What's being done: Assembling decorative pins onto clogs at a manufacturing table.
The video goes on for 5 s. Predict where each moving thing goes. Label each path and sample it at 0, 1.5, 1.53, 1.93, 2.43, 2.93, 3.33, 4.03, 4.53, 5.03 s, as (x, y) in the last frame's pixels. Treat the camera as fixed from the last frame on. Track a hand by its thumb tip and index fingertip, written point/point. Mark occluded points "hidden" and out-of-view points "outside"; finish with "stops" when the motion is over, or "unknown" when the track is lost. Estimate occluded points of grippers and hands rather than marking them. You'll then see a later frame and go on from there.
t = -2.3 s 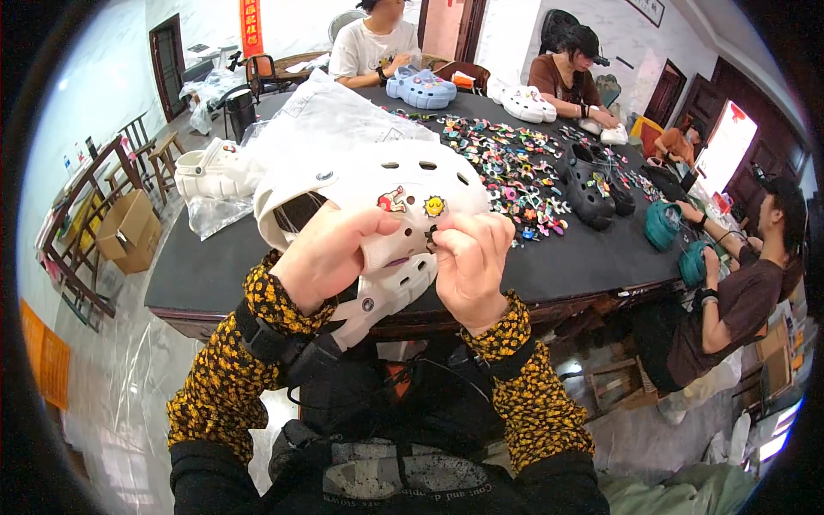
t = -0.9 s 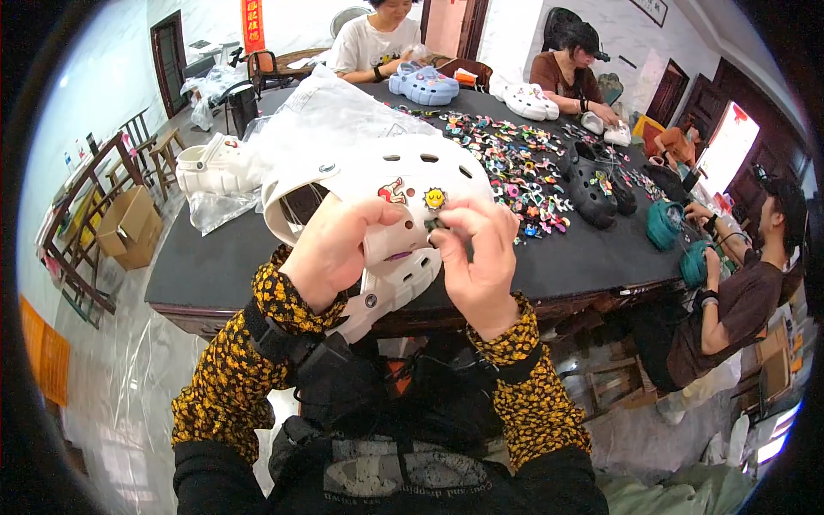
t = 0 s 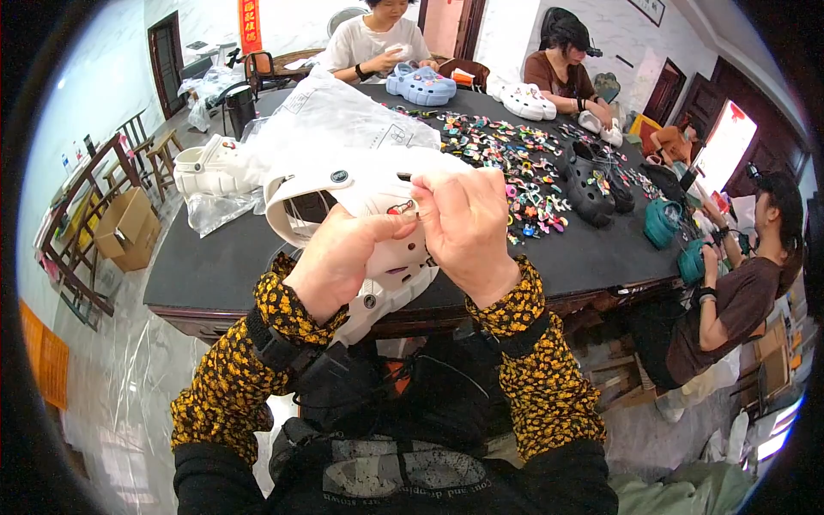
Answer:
white clog with green charm: (373, 196) (366, 176) (363, 177) (372, 179) (377, 178) (369, 187) (374, 191) (381, 194) (394, 189) (393, 191)
red and white figure charm: (400, 207) (350, 159) (347, 160) (358, 161) (373, 160) (397, 179) (411, 189) hidden hidden hidden
left hand: (408, 219)/(413, 191) (338, 163)/(360, 157) (333, 164)/(354, 158) (346, 163)/(364, 156) (332, 169)/(347, 168) (362, 187)/(373, 182) (376, 199)/(384, 192) (388, 218)/(396, 213) (368, 206)/(379, 197) (365, 217)/(381, 206)
right hand: (421, 193)/(423, 183) (486, 162)/(482, 161) (477, 158)/(471, 157) (474, 160)/(462, 142) (460, 181)/(466, 150) (427, 176)/(428, 159) (419, 159)/(412, 154) (405, 184)/(400, 172) (382, 204)/(382, 183) (374, 225)/(371, 197)

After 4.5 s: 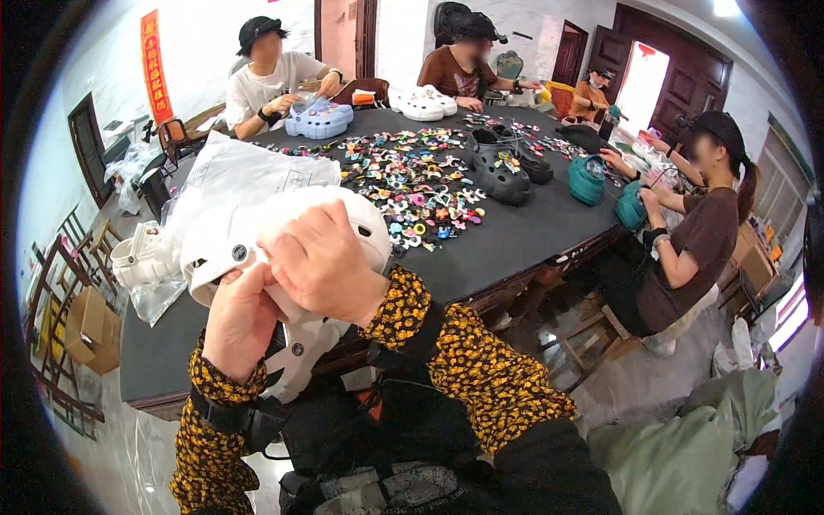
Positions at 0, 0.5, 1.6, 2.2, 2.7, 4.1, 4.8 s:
white clog with green charm: (283, 242) (283, 244) (294, 240) (284, 223) (275, 224) (283, 250) (281, 257)
red and white figure charm: hidden hidden hidden (422, 206) hidden (431, 243) (431, 243)
left hand: (269, 263)/(275, 252) (270, 274)/(282, 259) (245, 225)/(266, 222) (243, 203)/(242, 207) (239, 208)/(242, 207) (263, 286)/(261, 255) (267, 342)/(252, 312)
right hand: (274, 261)/(266, 242) (273, 282)/(258, 260) (384, 210)/(390, 212) (423, 202)/(425, 208) (393, 205)/(390, 197) (400, 282)/(397, 276) (399, 284)/(397, 277)

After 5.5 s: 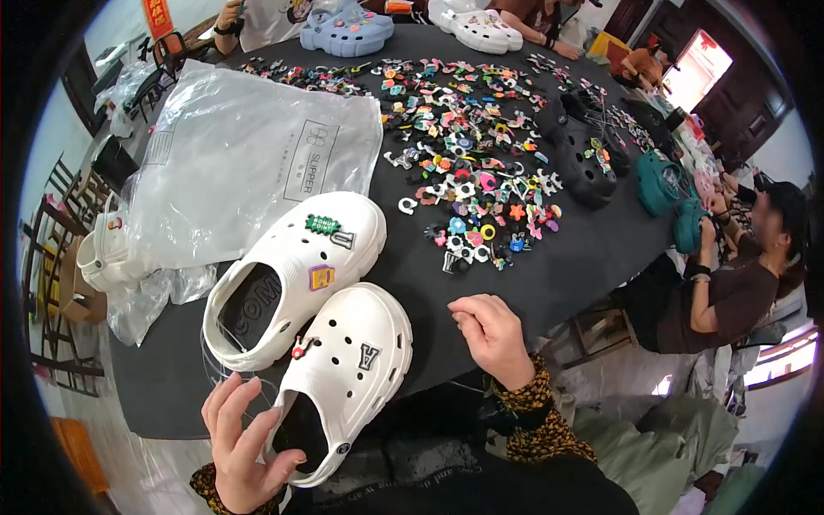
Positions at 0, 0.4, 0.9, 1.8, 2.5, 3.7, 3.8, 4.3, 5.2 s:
red and white figure charm: (501, 256) (501, 256) (497, 251) (489, 255) (410, 325) (354, 382) stops
left hand: (307, 455)/(271, 411) (283, 444)/(267, 406) (276, 443)/(270, 405) (273, 446)/(268, 405) (251, 426)/(230, 402) (343, 429)/(336, 415) (343, 429)/(337, 417) (338, 428)/(328, 423) (337, 423)/(332, 417)
right hand: (458, 315)/(456, 306) (467, 313)/(466, 301) (497, 260)/(498, 240) (498, 264)/(504, 251) (420, 334)/(422, 322) (376, 394)/(362, 389) (373, 394)/(361, 390) (390, 411)/(361, 390) (374, 394)/(363, 384)

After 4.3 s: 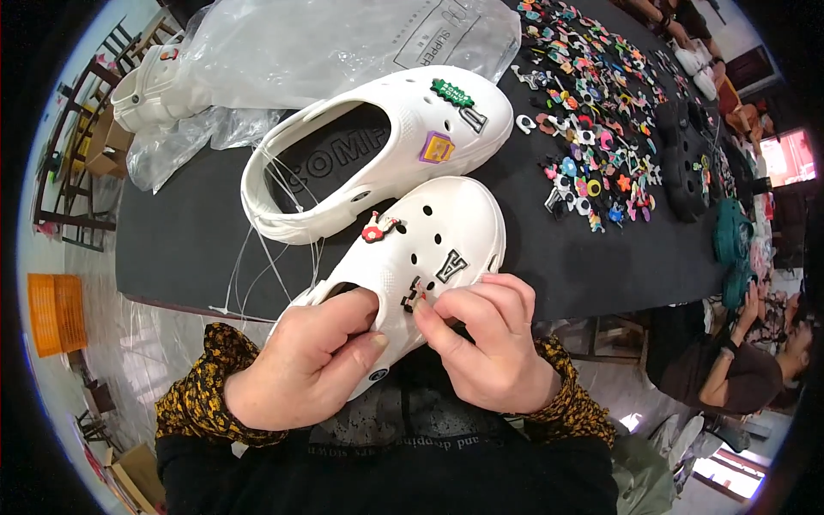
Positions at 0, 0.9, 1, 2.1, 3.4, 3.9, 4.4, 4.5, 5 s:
white clog with green charm: (382, 145) (382, 145) (382, 145) (382, 145) (388, 140) (382, 138) (387, 136) (392, 135) (414, 129)
white clog with letter A charm: (397, 273) (396, 276) (395, 276) (405, 284) (423, 295) stops
red and white figure charm: (415, 296) (417, 296) (416, 297) (422, 316) (427, 303) stops
pink oval charm: (550, 171) (550, 171) (550, 171) (550, 171) (550, 171) (548, 173) (564, 159) (572, 159) (600, 173)
left hand: (378, 349)/(368, 340) (380, 343)/(375, 333) (380, 345)/(375, 335) (353, 339)/(367, 323) (379, 137)/(372, 149) (385, 112)/(394, 130) (384, 112)/(403, 125) (381, 114)/(404, 123) (398, 131)/(431, 124)
right hand: (442, 344)/(424, 310) (432, 318)/(433, 304) (434, 322)/(432, 304) (464, 341)/(444, 318) (597, 189)/(596, 183) (553, 173)/(555, 166) (566, 159)/(562, 155) (574, 159)/(565, 156) (587, 186)/(608, 179)

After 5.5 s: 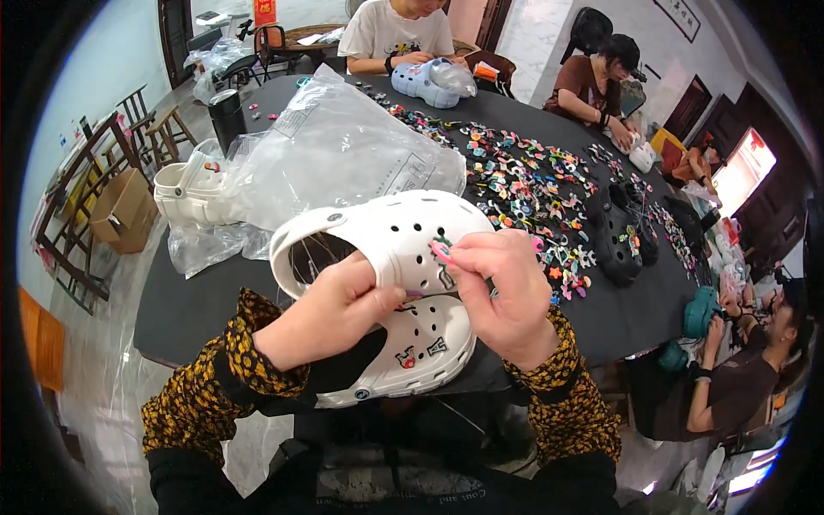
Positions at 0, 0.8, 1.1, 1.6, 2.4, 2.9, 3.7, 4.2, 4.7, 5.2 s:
white clog with green charm: (384, 245) (377, 256) (374, 255) (374, 254) (378, 251) (383, 255) (396, 265) (388, 265) (387, 267) (373, 263)
white clog with letter A charm: (399, 354) (399, 354) (399, 354) (399, 354) (399, 354) (399, 354) (399, 354) (399, 354) (373, 370) (358, 366)
pink oval charm: (442, 251) (406, 239) (404, 239) (409, 249) (411, 266) (412, 250) (391, 237) (394, 235) (388, 238) (374, 237)
left hand: (395, 295)/(412, 279) (403, 301)/(409, 300) (401, 299)/(411, 295) (408, 315)/(418, 296) (406, 331)/(424, 302) (406, 314)/(420, 292) (361, 295)/(364, 276) (256, 317)/(263, 299) (259, 329)/(263, 319) (261, 336)/(263, 326)
right hand: (457, 262)/(458, 256) (429, 254)/(425, 245) (427, 248)/(424, 239) (436, 264)/(428, 246) (443, 316)/(430, 274) (477, 271)/(452, 248) (484, 320)/(470, 301) (413, 347)/(390, 322) (377, 362)/(383, 324) (356, 320)/(361, 314)

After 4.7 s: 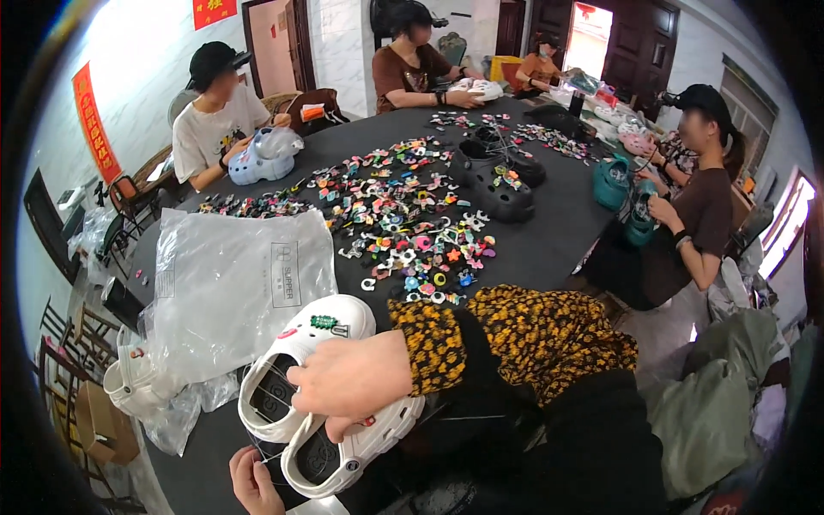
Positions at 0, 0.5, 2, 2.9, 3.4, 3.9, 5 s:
white clog with green charm: (303, 357) (295, 356) (529, 131) (551, 161) (548, 163) (548, 163) hidden
white clog with letter A charm: (350, 442) (342, 444) (511, 176) (526, 184) (523, 181) (513, 177) (541, 190)
left hand: (256, 462)/(253, 452) (261, 466)/(257, 457) (282, 456)/(278, 445) (290, 448)/(285, 436) (290, 446)/(286, 437) (295, 443)/(289, 434) (289, 446)/(283, 435)
right hand: (349, 434)/(332, 402) (314, 410)/(314, 402) (547, 147)/(547, 150) (555, 187)/(566, 166) (543, 224)/(556, 190) (536, 217)/(545, 184) (584, 352)/(583, 344)

